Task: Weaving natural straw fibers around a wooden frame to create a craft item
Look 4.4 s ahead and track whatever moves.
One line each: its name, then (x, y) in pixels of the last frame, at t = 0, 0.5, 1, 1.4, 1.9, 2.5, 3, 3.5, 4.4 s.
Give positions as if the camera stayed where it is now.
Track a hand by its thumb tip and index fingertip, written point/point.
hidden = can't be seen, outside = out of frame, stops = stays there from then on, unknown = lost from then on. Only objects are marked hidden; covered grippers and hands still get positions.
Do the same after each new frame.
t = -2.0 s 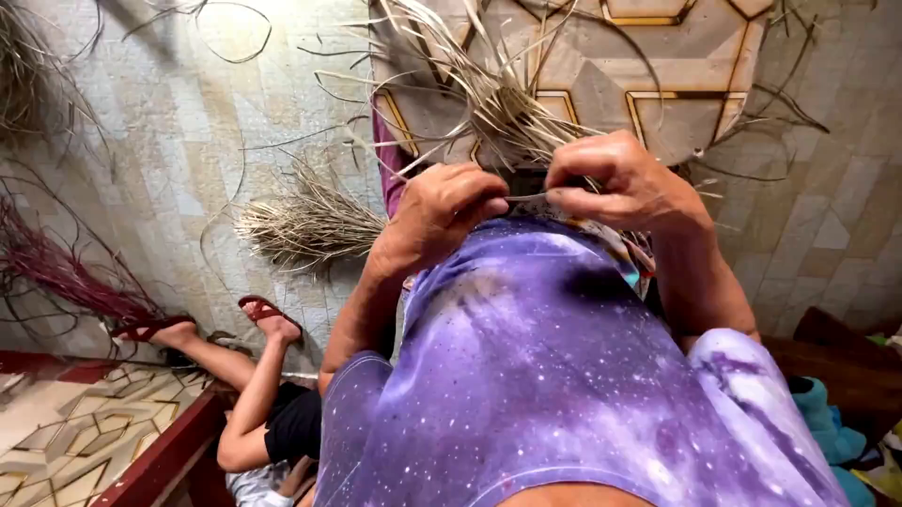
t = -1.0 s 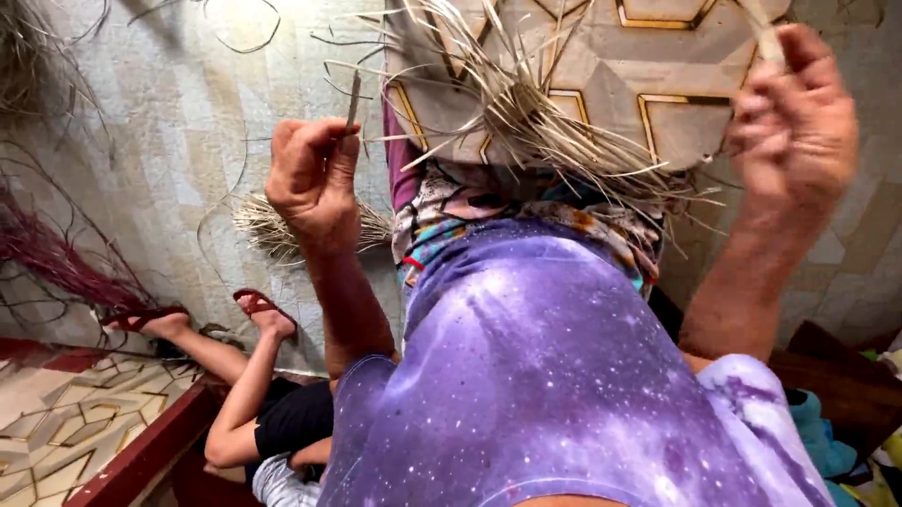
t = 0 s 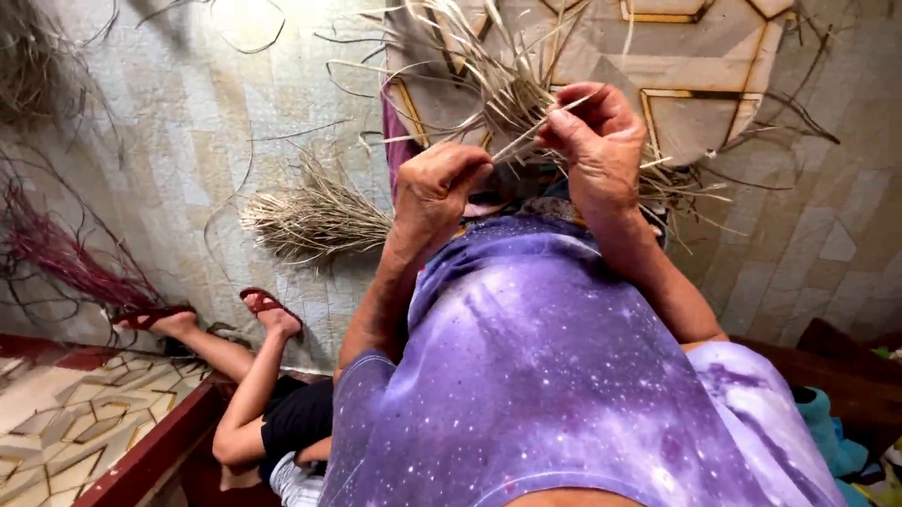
single long straw strand: (552, 114) (593, 107) (574, 90) (618, 86) (600, 114) (637, 86) (666, 64) (644, 61) (640, 57)
left hand: (491, 165)/(486, 167) (451, 199)/(447, 198) (486, 144)/(481, 147) (515, 170)/(511, 168) (470, 201)/(464, 204) (379, 125)/(380, 121) (446, 103)/(449, 104) (475, 107)/(473, 110) (476, 106)/(474, 107)
right hand: (551, 112)/(564, 95) (730, 4)/(740, 7) (628, 54)/(620, 51) (561, 110)/(554, 109) outside/(733, 11) (585, 77)/(587, 67) (528, 76)/(525, 72) (524, 80)/(519, 77) (521, 75)/(516, 74)

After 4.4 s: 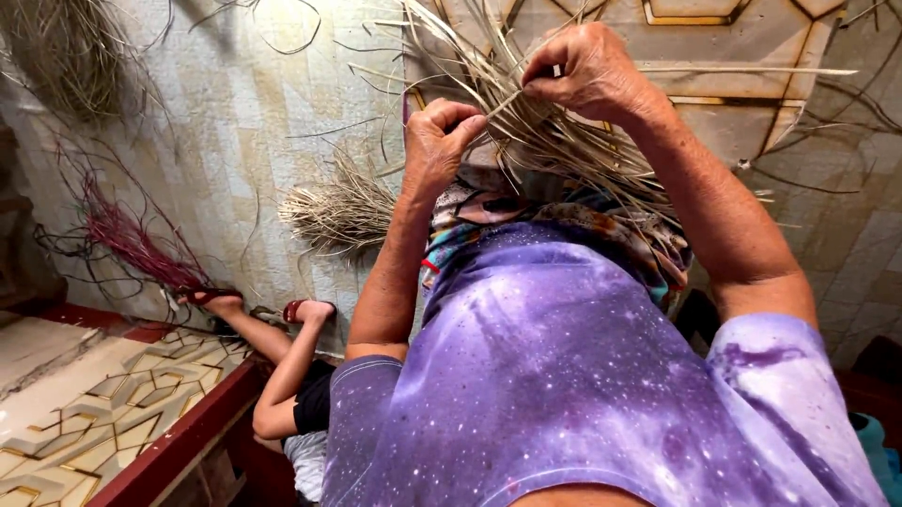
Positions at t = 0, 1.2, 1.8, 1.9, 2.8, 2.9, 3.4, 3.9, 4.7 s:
straw weaving piece with loose fibers: (550, 132) (550, 132) (550, 132) (550, 132) (550, 132) (550, 132) (550, 132) (550, 132) (518, 148)
single long straw strand: (655, 69) (663, 78) (657, 87) (656, 89) (653, 109) (656, 109) (671, 115) (667, 115) (629, 48)
right hand: (531, 87)/(526, 87) (528, 93)/(526, 89) (528, 92)/(529, 94) (527, 92)/(528, 94) (531, 91)/(530, 96) (530, 94)/(529, 97) (525, 100)/(518, 93) (525, 93)/(524, 91) (485, 97)/(485, 105)

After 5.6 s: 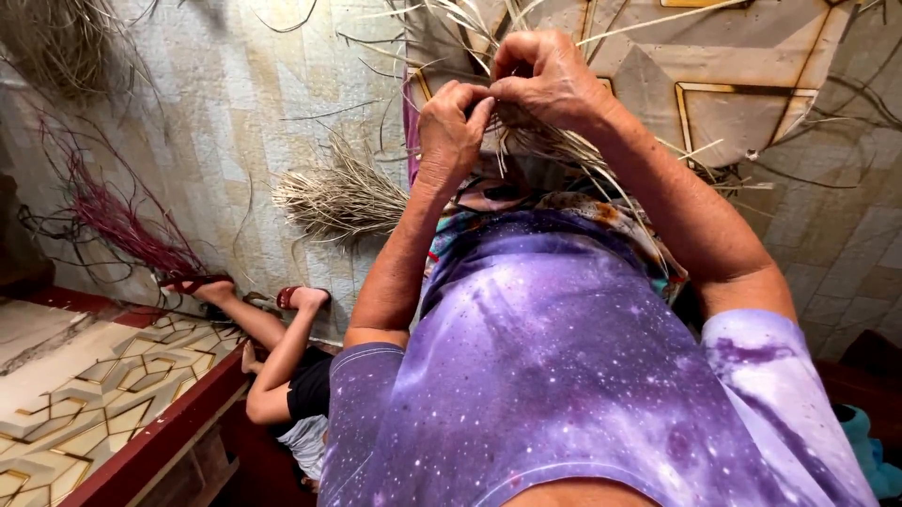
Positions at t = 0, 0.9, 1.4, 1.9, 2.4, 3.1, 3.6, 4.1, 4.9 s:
straw weaving piece with loose fibers: (533, 127) (514, 128) (513, 127) (517, 129) (519, 128) (522, 129) (527, 129) stops
left hand: (492, 99)/(491, 99) (489, 106)/(494, 115) (485, 113)/(494, 117) (487, 110)/(496, 116) (493, 108)/(496, 114) (494, 111)/(495, 115) (492, 113)/(492, 106) (495, 110)/(501, 103) (505, 116)/(509, 119)
right hand: (489, 88)/(498, 85) (503, 93)/(501, 96) (519, 95)/(498, 95) (508, 99)/(500, 97) (516, 91)/(504, 85) (526, 97)/(480, 58) (522, 107)/(480, 58) stops

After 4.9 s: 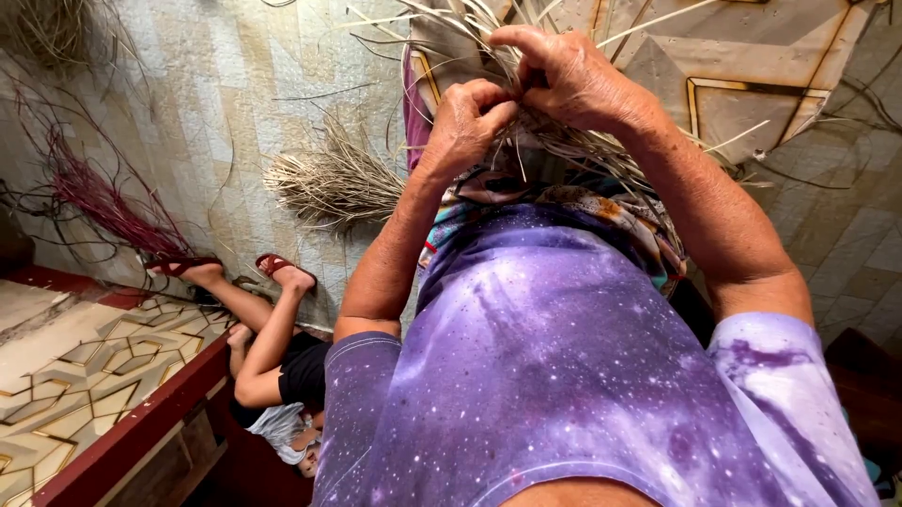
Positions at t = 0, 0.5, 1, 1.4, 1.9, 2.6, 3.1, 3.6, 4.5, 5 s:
straw weaving piece with loose fibers: (538, 127) (540, 128) (540, 125) (540, 126) (542, 124) (539, 127) (533, 95) (546, 110) (546, 113) (534, 101)
single long straw strand: (641, 27) (642, 26) (643, 28) (645, 28) (646, 27) (646, 29) (653, 43) (686, 73) hidden hidden
right hand: (539, 96)/(491, 45) (542, 96)/(493, 45) (542, 98)/(497, 39) (547, 92)/(497, 42) (541, 95)/(496, 36) (530, 93)/(532, 95) (531, 114)/(536, 125) (556, 83)/(559, 84) (553, 81)/(558, 84) (535, 122)/(562, 126)

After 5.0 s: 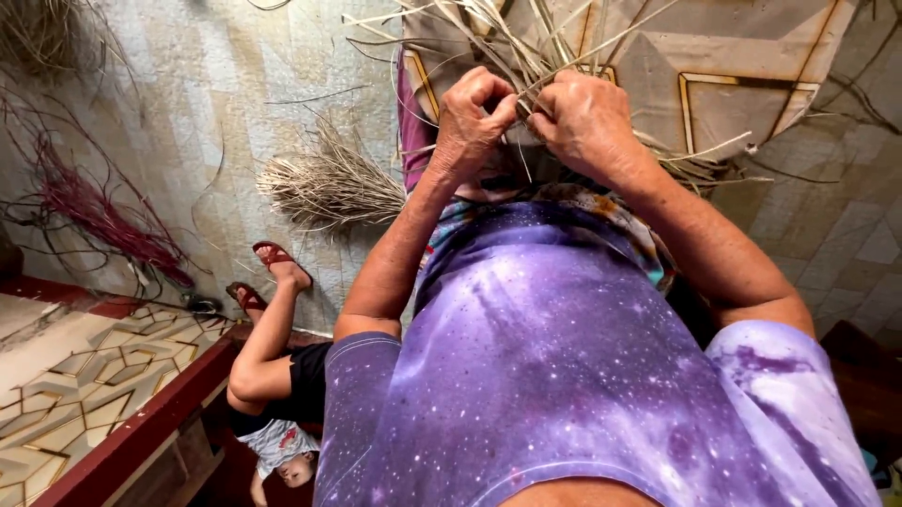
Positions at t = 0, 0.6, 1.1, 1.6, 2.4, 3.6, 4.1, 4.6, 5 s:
straw weaving piece with loose fibers: (527, 96) (537, 110) (543, 110) (537, 108) (538, 113) (534, 90) (534, 96) (530, 95) (537, 106)
right hand: (529, 117)/(556, 121) (539, 91)/(520, 85) (540, 77)/(525, 58) (534, 80)/(523, 73) (537, 96)/(544, 87) (540, 106)/(541, 121) (536, 108)/(523, 115) (550, 117)/(526, 118) (541, 84)/(515, 69)

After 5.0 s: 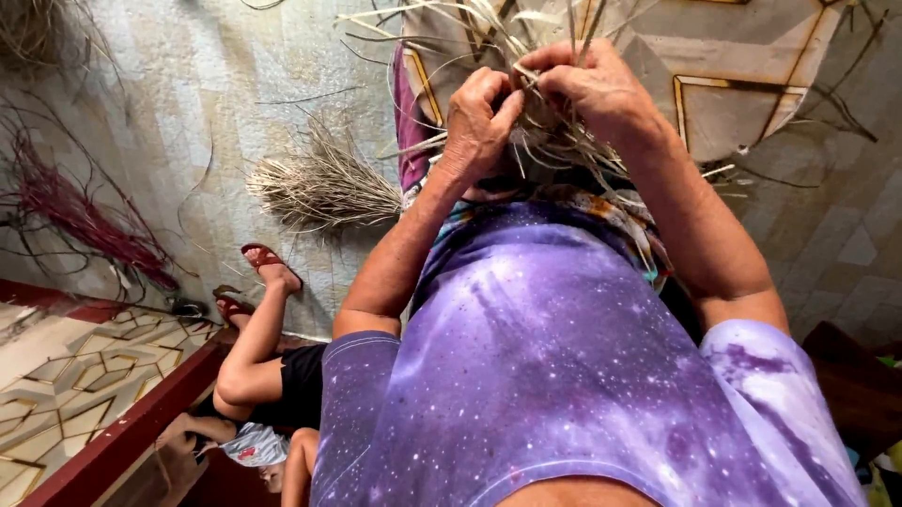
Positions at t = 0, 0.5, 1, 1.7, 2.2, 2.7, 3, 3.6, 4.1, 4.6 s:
straw weaving piece with loose fibers: (538, 107) (535, 105) (527, 88) (533, 90) (536, 88) (550, 107) (534, 87) (542, 105) (541, 88) (547, 89)
left hand: (522, 94)/(510, 105) (513, 102)/(508, 110) (527, 90)/(503, 115) (519, 100)/(522, 101) (520, 91)/(515, 102) (526, 95)/(522, 106) (521, 100)/(526, 96) (528, 93)/(525, 101) stops
right hand: (543, 85)/(518, 70) (529, 85)/(530, 89) (517, 121)/(520, 114) (532, 116)/(550, 111) (540, 99)/(524, 106) (545, 86)/(547, 66) (537, 86)/(527, 86) (539, 99)/(556, 87) (546, 110)/(556, 120) (549, 120)/(543, 125)

